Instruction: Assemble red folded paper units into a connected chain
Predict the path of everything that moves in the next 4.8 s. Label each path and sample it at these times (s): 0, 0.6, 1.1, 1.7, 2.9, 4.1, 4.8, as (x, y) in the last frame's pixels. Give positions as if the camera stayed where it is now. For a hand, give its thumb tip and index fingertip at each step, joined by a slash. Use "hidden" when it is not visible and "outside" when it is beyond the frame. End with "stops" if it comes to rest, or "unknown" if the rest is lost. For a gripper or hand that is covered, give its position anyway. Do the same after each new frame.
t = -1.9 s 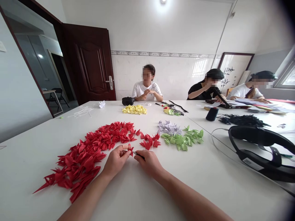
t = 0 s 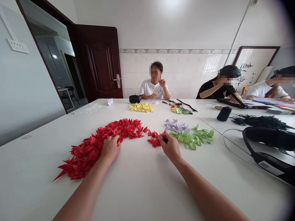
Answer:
small black thread snips: (164, 139) (157, 144) (151, 149) (150, 150) (147, 151) (146, 150) (152, 148)
red folded paper unit: hidden (124, 139) (143, 151) (141, 147) (138, 149) (140, 148) hidden
left hand: (119, 142)/(119, 137) (126, 139)/(128, 139) (142, 150)/(144, 151) (143, 148)/(144, 142) (139, 147)/(139, 139) (140, 148)/(140, 140) (137, 146)/(138, 141)
right hand: (160, 137)/(160, 138) (152, 143)/(151, 145) (145, 149)/(145, 154) (145, 148)/(143, 152) (144, 152)/(142, 152) (145, 151)/(143, 154) (149, 148)/(149, 151)

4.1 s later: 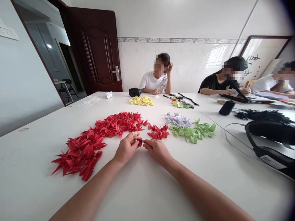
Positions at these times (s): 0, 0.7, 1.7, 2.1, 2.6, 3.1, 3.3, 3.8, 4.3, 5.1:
small black thread snips: (146, 143) (152, 141) (162, 134) (149, 144) (153, 124) (149, 123) (156, 127) (157, 129) (156, 120) (142, 127)
red folded paper unit: (139, 142) hidden (160, 146) stops
red folded paper unit: hidden hidden (124, 133) (127, 138) (128, 137) (135, 133) (136, 135) (136, 136) hidden hidden
left hand: (140, 141)/(139, 134) (136, 139)/(138, 134) (122, 134)/(124, 133) (126, 137)/(130, 137) (131, 136)/(133, 133) (137, 135)/(138, 131) (138, 137)/(138, 133) (139, 137)/(139, 134) (142, 142)/(141, 134) (135, 132)/(135, 134)
right hand: (145, 144)/(143, 148) (148, 141)/(149, 144) (157, 133)/(158, 132) (151, 143)/(147, 142) (153, 126)/(154, 128) (146, 125)/(147, 130) (156, 130)/(156, 132) (161, 133)/(160, 134) (151, 125)/(154, 128) (135, 129)/(139, 134)

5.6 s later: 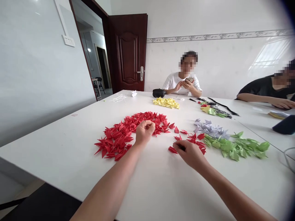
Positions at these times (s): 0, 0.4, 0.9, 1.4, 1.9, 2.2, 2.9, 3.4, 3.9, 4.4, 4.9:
small black thread snips: (181, 147) (186, 150) (192, 145) (180, 145) (180, 147) stops
red folded paper unit: (172, 150) (172, 150) (172, 150) (167, 140) (169, 138) (170, 140) (173, 143) (171, 143) stops
left hand: (154, 124)/(154, 125) (90, 116)/(90, 117) (125, 119)/(125, 117) (171, 143)/(172, 136) (173, 142)/(173, 138) (176, 144)/(174, 140) (176, 141)/(175, 139) (175, 136)/(173, 137) (177, 139)/(175, 140) stops
right hand: (174, 146)/(176, 150) (181, 150)/(178, 150) (187, 145)/(187, 145) (179, 147)/(176, 140) (177, 147)/(175, 150) (178, 146)/(177, 151) stops

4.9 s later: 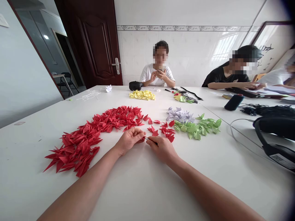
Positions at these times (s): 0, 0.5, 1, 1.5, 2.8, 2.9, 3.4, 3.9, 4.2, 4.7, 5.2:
small black thread snips: (152, 141) (156, 138) (172, 128) (151, 141) (150, 139) (150, 139) (154, 140) (162, 134) (169, 129) (169, 130) (156, 137)
red folded paper unit: (141, 139) (147, 138) (161, 141) hidden hidden hidden hidden hidden hidden hidden hidden
red folded paper unit: hidden hidden (128, 128) (141, 132) (145, 136) (145, 138) (144, 136) (161, 141) (161, 141) (161, 141) hidden
red folded paper unit: hidden hidden hidden hidden hidden hidden hidden hidden hidden (118, 126) (140, 134)
left hand: (144, 133)/(144, 134) (146, 134)/(147, 134) (126, 130)/(130, 127) (141, 133)/(141, 132) (144, 138)/(147, 137) (143, 138)/(146, 138) (142, 137)/(145, 136) (129, 130)/(132, 125) (115, 128)/(118, 123) (121, 126)/(123, 125) (141, 131)/(139, 130)
right hand: (149, 141)/(148, 146) (153, 138)/(152, 139) (167, 127)/(168, 129) (147, 141)/(146, 140) (151, 140)/(152, 145) (151, 140)/(153, 145) (149, 142)/(148, 134) (159, 134)/(158, 134) (166, 130)/(166, 129) (164, 130)/(165, 127) (151, 135)/(150, 131)

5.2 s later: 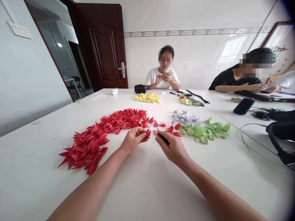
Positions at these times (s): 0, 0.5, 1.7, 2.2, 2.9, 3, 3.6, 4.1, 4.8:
small black thread snips: (163, 139) (160, 141) (160, 141) (162, 142) (171, 135) (171, 135) (168, 134) (158, 142) (159, 143)
red folded paper unit: (147, 135) (150, 137) (151, 138) (152, 143) (156, 148) (157, 149) (161, 153) stops
red folded paper unit: hidden hidden hidden hidden hidden hidden (132, 128) (145, 137) (148, 138)
left hand: (148, 133)/(146, 132) (151, 136)/(150, 135) (152, 138)/(151, 137) (155, 141)/(155, 141) (120, 132)/(120, 129) (120, 132)/(120, 129) (137, 132)/(135, 125) (149, 140)/(148, 136) (151, 141)/(150, 137)
right hand: (158, 137)/(156, 133) (157, 140)/(154, 140) (157, 141)/(154, 142) (157, 143)/(157, 144) (169, 136)/(169, 139) (168, 136)/(169, 139) (161, 135)/(161, 129) (155, 143)/(152, 143) (155, 143)/(154, 147)

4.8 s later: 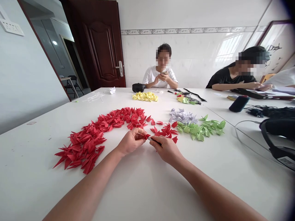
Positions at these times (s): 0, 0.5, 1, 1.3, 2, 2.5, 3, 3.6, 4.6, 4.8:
small black thread snips: (155, 141) (155, 141) (155, 141) (155, 140) (159, 136) (159, 137) (156, 140) stops
red folded paper unit: (144, 136) (144, 136) (144, 136) (144, 136) (150, 140) stops
red folded paper unit: hidden hidden hidden hidden hidden (140, 133) (146, 131) stops
left hand: (147, 139)/(147, 136) (148, 140)/(147, 135) (147, 139)/(146, 135) (147, 140)/(147, 136) (145, 138)/(146, 133) (140, 133)/(143, 131) (147, 135)/(149, 133) (148, 136)/(150, 136) stops
right hand: (152, 141)/(151, 145) (151, 141)/(150, 143) (151, 140)/(149, 142) (151, 141)/(149, 142) (155, 136)/(153, 136) (154, 137)/(153, 137) (151, 140)/(150, 142) (153, 139)/(151, 143) (154, 139)/(153, 145) (154, 139)/(153, 146)

